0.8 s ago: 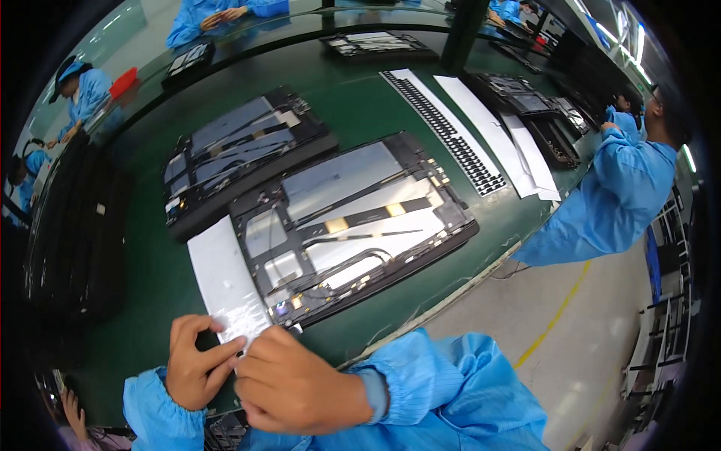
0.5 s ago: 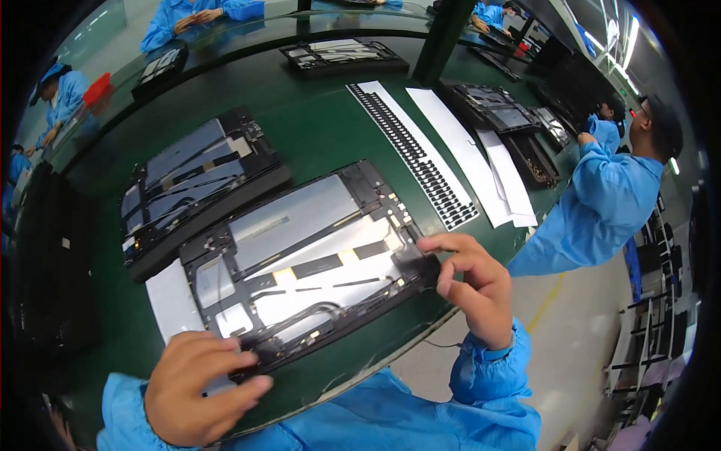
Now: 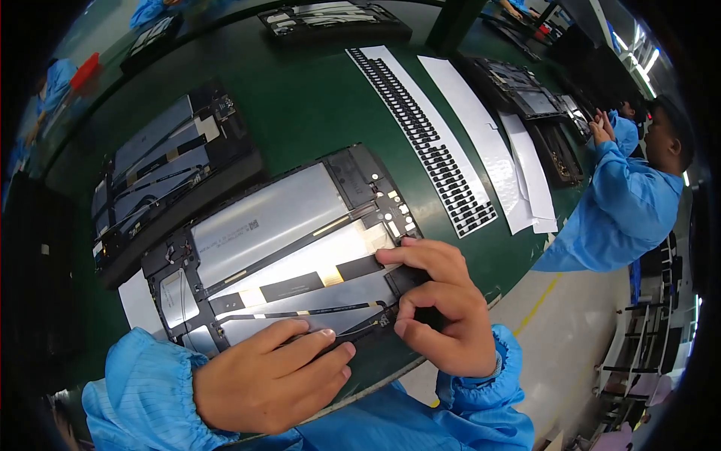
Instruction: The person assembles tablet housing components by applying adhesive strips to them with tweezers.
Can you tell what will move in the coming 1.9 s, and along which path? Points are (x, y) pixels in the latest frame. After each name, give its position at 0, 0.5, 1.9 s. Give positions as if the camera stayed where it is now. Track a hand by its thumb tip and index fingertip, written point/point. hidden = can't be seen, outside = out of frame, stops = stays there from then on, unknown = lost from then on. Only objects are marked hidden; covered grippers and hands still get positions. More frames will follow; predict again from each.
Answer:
left hand: (317, 384)/(340, 370) (337, 375)/(359, 358) (223, 415)/(183, 364)

